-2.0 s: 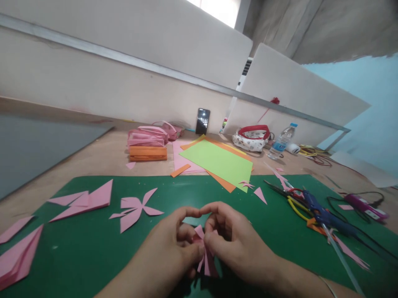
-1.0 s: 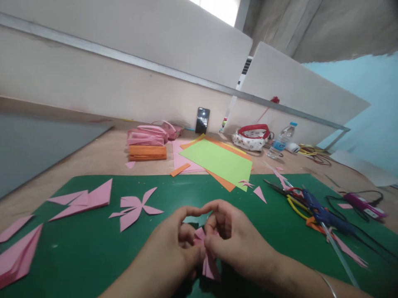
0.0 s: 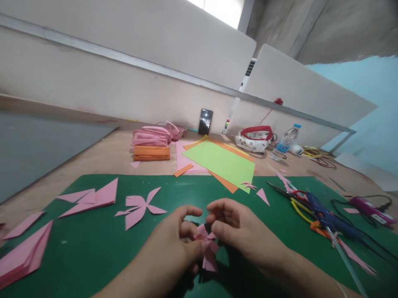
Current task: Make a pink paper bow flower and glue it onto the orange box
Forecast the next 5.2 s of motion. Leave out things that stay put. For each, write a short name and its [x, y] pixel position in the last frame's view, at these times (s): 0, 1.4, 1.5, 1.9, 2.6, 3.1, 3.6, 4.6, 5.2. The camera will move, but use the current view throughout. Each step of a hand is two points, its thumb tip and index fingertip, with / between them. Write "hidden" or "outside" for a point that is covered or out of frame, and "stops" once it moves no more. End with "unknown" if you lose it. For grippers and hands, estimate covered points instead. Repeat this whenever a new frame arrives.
pink paper bow flower: [206, 244] [205, 229] [206, 230] [198, 223] [199, 222] [201, 229] [205, 234] [203, 237] [208, 236]
left hand: [211, 240]/[203, 216] [210, 214]/[206, 226] [212, 215]/[207, 224] [207, 215]/[196, 230] [205, 224]/[204, 235] [205, 230]/[209, 249] [206, 239]/[211, 258] [209, 241]/[206, 255] [209, 234]/[211, 247]

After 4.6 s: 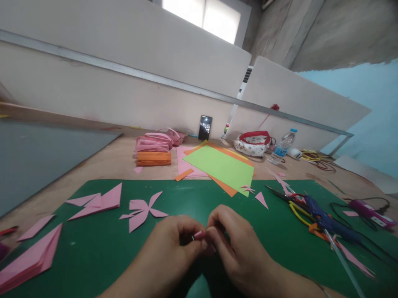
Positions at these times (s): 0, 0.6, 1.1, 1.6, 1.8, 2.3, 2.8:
pink paper bow flower: [203, 238] [207, 237] [210, 236] [210, 240] [209, 239] [212, 234] [215, 217]
left hand: [209, 241]/[206, 254] [208, 234]/[210, 246] unknown
right hand: [212, 230]/[211, 238] [211, 228]/[214, 234] [211, 234]/[213, 232] [210, 238]/[213, 228] [210, 233]/[212, 221] [212, 232]/[208, 202] [216, 214]/[220, 192]

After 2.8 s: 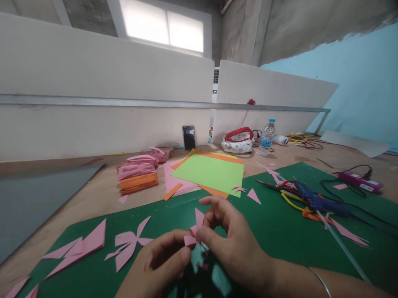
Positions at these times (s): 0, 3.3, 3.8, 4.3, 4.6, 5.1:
blue hot glue gun: [314, 199] hidden [267, 233] [315, 186] [318, 194] [318, 194]

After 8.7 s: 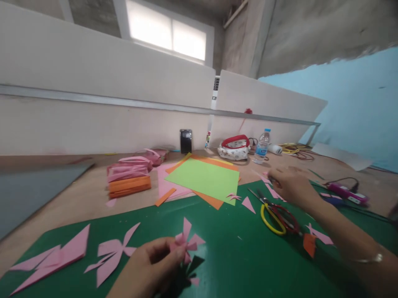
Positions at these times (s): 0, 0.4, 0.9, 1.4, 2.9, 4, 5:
pink paper bow flower: hidden [178, 236] [173, 230] [174, 228] [176, 232] [175, 242] [177, 266]
small thread snips: hidden [229, 203] [215, 202] [197, 233] [198, 234] [207, 221] [199, 242]
right hand: [273, 183]/[266, 180] [239, 207]/[228, 212] [218, 217]/[213, 211] [204, 241]/[200, 245] [204, 239]/[202, 245] [209, 234]/[207, 234] [209, 238]/[201, 227]

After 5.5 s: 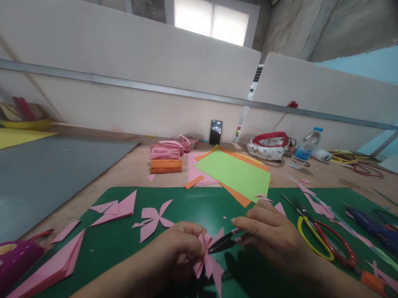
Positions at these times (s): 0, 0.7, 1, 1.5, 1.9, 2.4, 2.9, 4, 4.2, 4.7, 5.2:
pink paper bow flower: [208, 255] [210, 252] [210, 250] [211, 253] [211, 254] [211, 254] [211, 256] [213, 263] [213, 254] [212, 228] [210, 226]
small thread snips: [229, 239] [230, 238] [236, 234] [232, 241] [231, 241] [232, 241] [231, 243] [232, 248] [235, 239] [238, 226] [237, 226]
left hand: [201, 254]/[204, 251] [203, 252]/[201, 251] [205, 250]/[202, 252] [206, 254]/[205, 255] [207, 256]/[208, 257] [206, 256]/[207, 255] [206, 259]/[208, 257] [203, 266]/[209, 263] [211, 253]/[210, 254] [217, 225]/[209, 239] [215, 224]/[208, 239]
right hand: [243, 238]/[234, 224] [244, 236]/[237, 224] [252, 231]/[244, 219] [248, 237]/[239, 226] [247, 238]/[238, 227] [249, 238]/[239, 228] [248, 239]/[238, 230] [248, 244]/[239, 236] [250, 235]/[242, 225] [243, 232]/[241, 234] [243, 235]/[240, 233]

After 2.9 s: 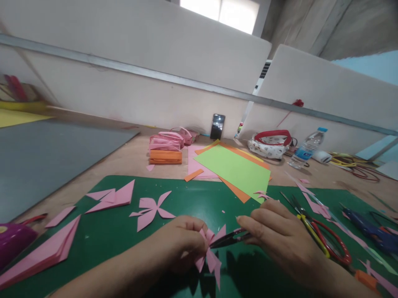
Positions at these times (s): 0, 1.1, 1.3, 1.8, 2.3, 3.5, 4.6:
pink paper bow flower: [209, 249] [210, 256] [211, 247] [211, 221] [209, 219] [210, 214] [231, 231]
small thread snips: [231, 238] [231, 243] [235, 234] [238, 221] [237, 221] [232, 228] [296, 213]
left hand: [204, 252]/[205, 249] [200, 258]/[206, 255] [209, 246]/[208, 247] [216, 219]/[208, 232] [214, 218]/[207, 232] [215, 219]/[211, 228] [230, 237]/[223, 250]
right hand: [247, 235]/[238, 225] [248, 239]/[238, 230] [250, 230]/[243, 221] [242, 227]/[240, 229] [242, 230]/[239, 228] [236, 235]/[234, 244] [241, 247]/[236, 253]

